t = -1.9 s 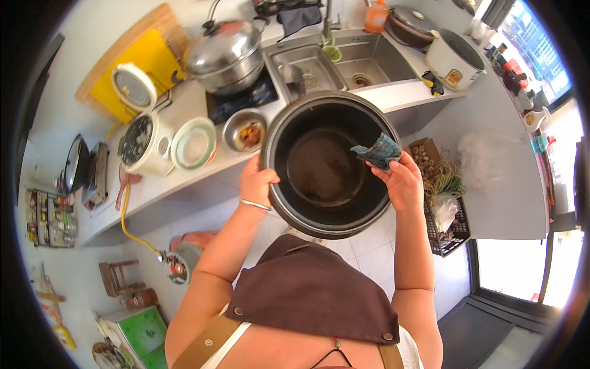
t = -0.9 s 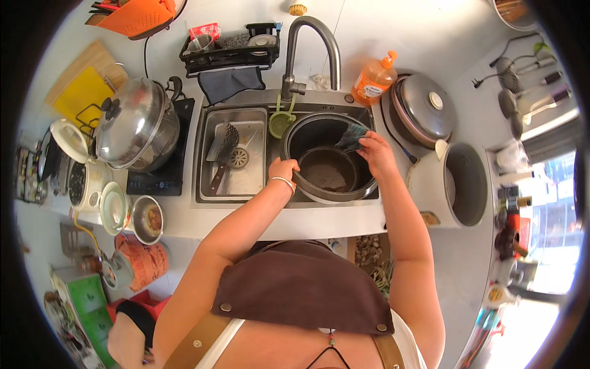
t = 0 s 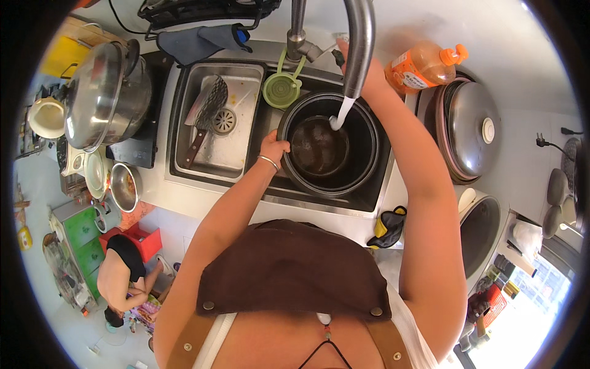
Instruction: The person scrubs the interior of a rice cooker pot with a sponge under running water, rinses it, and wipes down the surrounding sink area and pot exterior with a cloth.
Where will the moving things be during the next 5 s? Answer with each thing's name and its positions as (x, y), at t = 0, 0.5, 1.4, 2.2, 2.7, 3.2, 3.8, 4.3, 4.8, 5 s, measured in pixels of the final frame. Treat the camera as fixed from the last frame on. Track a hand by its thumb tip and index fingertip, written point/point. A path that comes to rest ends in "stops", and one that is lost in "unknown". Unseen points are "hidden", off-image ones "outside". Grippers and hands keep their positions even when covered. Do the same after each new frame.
blue scouring pad: (338, 58) (349, 126) (327, 147) hidden hidden hidden (336, 154) (333, 154) hidden hidden
left hand: (288, 146)/(290, 134) (291, 138)/(292, 128) (293, 143)/(285, 137) (294, 142)/(287, 137) (295, 142)/(287, 137) (295, 143)/(288, 137) (297, 141)/(288, 135) (296, 141)/(286, 134) (289, 140)/(280, 116) (286, 134)/(284, 107)
right hand: (347, 63)/(344, 51) (348, 131)/(350, 123) (318, 160)/(332, 143) (316, 172)/(319, 172) (315, 165)/(313, 164) (321, 170)/(322, 170) (337, 157)/(335, 151) (337, 60)/(334, 49) (332, 154)/(330, 146) (319, 156)/(316, 150)

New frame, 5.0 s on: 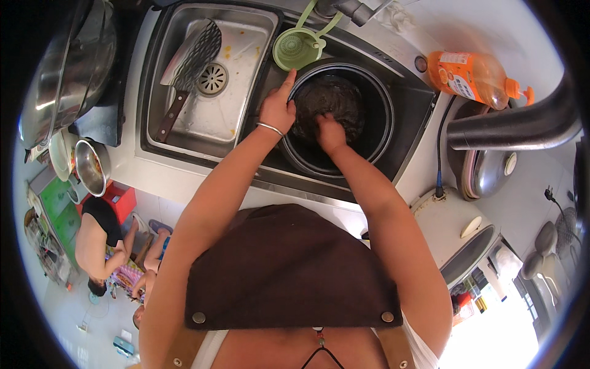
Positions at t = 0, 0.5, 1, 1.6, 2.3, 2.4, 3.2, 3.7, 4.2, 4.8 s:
left hand: (290, 103)/(293, 70) (292, 102)/(299, 69) (296, 103)/(304, 71) (296, 102)/(304, 69) (297, 99)/(312, 68) (296, 100)/(311, 69) (296, 103)/(306, 69) (297, 106)/(306, 71) (298, 108)/(305, 71) (293, 105)/(298, 68)
right hand: (320, 128)/(317, 121) (303, 123)/(302, 121) (303, 115)/(300, 111) (305, 126)/(301, 124) (309, 120)/(314, 112) (304, 119)/(305, 111) (327, 137)/(327, 136) (317, 141)/(316, 141) (326, 139)/(326, 140) (315, 139)/(317, 136)

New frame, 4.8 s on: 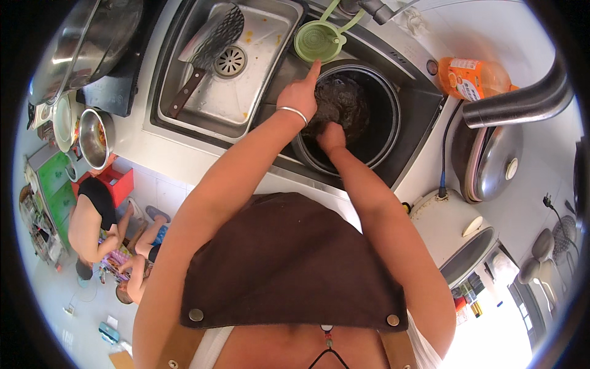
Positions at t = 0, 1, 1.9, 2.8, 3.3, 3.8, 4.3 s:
blue scouring pad: hidden hidden hidden hidden hidden (337, 109) (376, 92)
left hand: (307, 94)/(316, 60) (310, 97)/(317, 62) (315, 96)/(320, 67) (319, 86)/(324, 63) (322, 86)/(327, 62) (304, 120)/(288, 95) (303, 126)/(292, 112)
right hand: (323, 133)/(325, 131) (331, 137)/(331, 134) (312, 126)/(309, 125) (367, 148)/(368, 136) (322, 144)/(320, 142) (328, 121)/(326, 108) (372, 92)/(377, 97)

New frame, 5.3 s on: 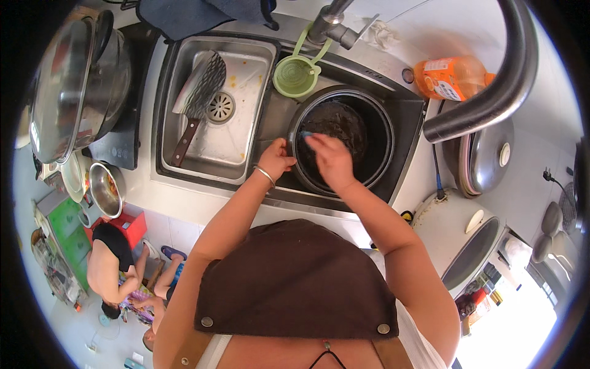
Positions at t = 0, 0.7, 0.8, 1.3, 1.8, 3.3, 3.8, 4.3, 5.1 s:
dark rice cooker inner pot: (341, 140) (337, 140) (340, 140) (342, 141) (340, 139) (339, 143) (334, 145) (337, 150) (301, 144)
blue scouring pad: (307, 137) (388, 124) (355, 131) (320, 135) (287, 157) (329, 108) (345, 124) (362, 142) (336, 153)
left hand: (294, 159)/(289, 145) (298, 164)/(293, 155) (298, 164)/(292, 155) (288, 145)/(289, 151) (268, 130)/(288, 149) (305, 139)/(294, 137) (292, 140)/(285, 134) (312, 132)/(315, 100) (406, 168)/(402, 116)
right hand: (317, 154)/(308, 141) (381, 135)/(384, 119) (362, 136)/(364, 119) (324, 135)/(326, 130) (298, 160)/(303, 154) (322, 124)/(322, 125) (312, 124)/(310, 123) (354, 148)/(354, 146) (284, 156)/(276, 161)

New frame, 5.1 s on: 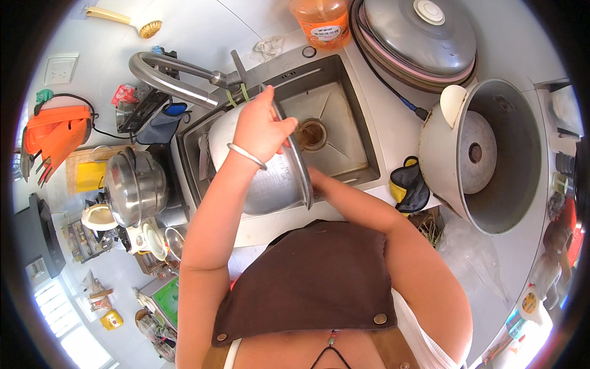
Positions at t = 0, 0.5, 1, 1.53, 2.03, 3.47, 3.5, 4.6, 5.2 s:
dark rice cooker inner pot: (261, 157) (246, 162) (231, 164) (257, 156) (299, 156) (293, 120) (291, 123) (315, 139) (306, 138)
blue scouring pad: (318, 149) (299, 165) (300, 121) (300, 66) hidden (367, 117) (365, 116) (301, 98) (315, 90)
left hand: (291, 122)/(271, 93) (222, 154)/(197, 129) (209, 190)/(196, 171) (226, 181)/(218, 162) (249, 177)/(253, 166) (253, 138)/(245, 123) (252, 143)/(245, 127) (286, 155)/(282, 146) (254, 83)/(253, 63)
right hand: (286, 174)/(285, 180) (300, 160)/(299, 159) (246, 56)/(232, 54) (305, 60)/(291, 53) (331, 86)/(339, 96) (360, 105)/(359, 102) (357, 105)/(355, 102) (302, 101)/(294, 86) (318, 73)/(305, 74)

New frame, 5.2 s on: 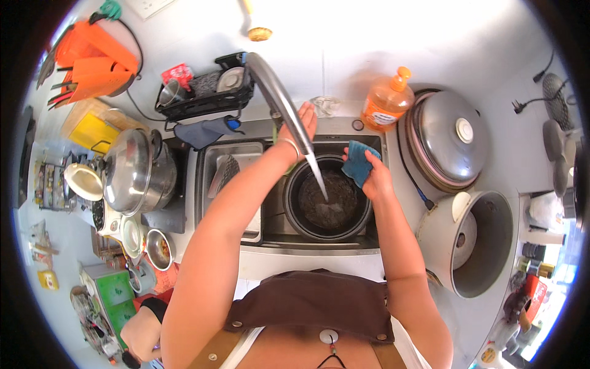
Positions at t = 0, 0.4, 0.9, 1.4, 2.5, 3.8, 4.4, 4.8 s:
dark rice cooker inner pot: (328, 197) (328, 197) (329, 198) (330, 196) (340, 196) (341, 195) (339, 197) (336, 194)
blue scouring pad: (359, 163) (398, 125) (397, 90) (405, 96) hidden (348, 153) (296, 201) (300, 218)
left hand: (306, 134)/(313, 116) (299, 123)/(306, 100) (291, 194)/(292, 179) (289, 214)/(283, 199) (309, 214)/(305, 210) (314, 222)/(304, 215) (306, 223)/(306, 215) (294, 202)/(299, 210)
right hand: (367, 150)/(355, 146) (408, 106)/(396, 108) (400, 70)/(399, 76) (405, 83)/(406, 78) (330, 197)/(327, 186) (327, 151)/(349, 152) (303, 213)/(294, 205) (310, 228)/(299, 224)

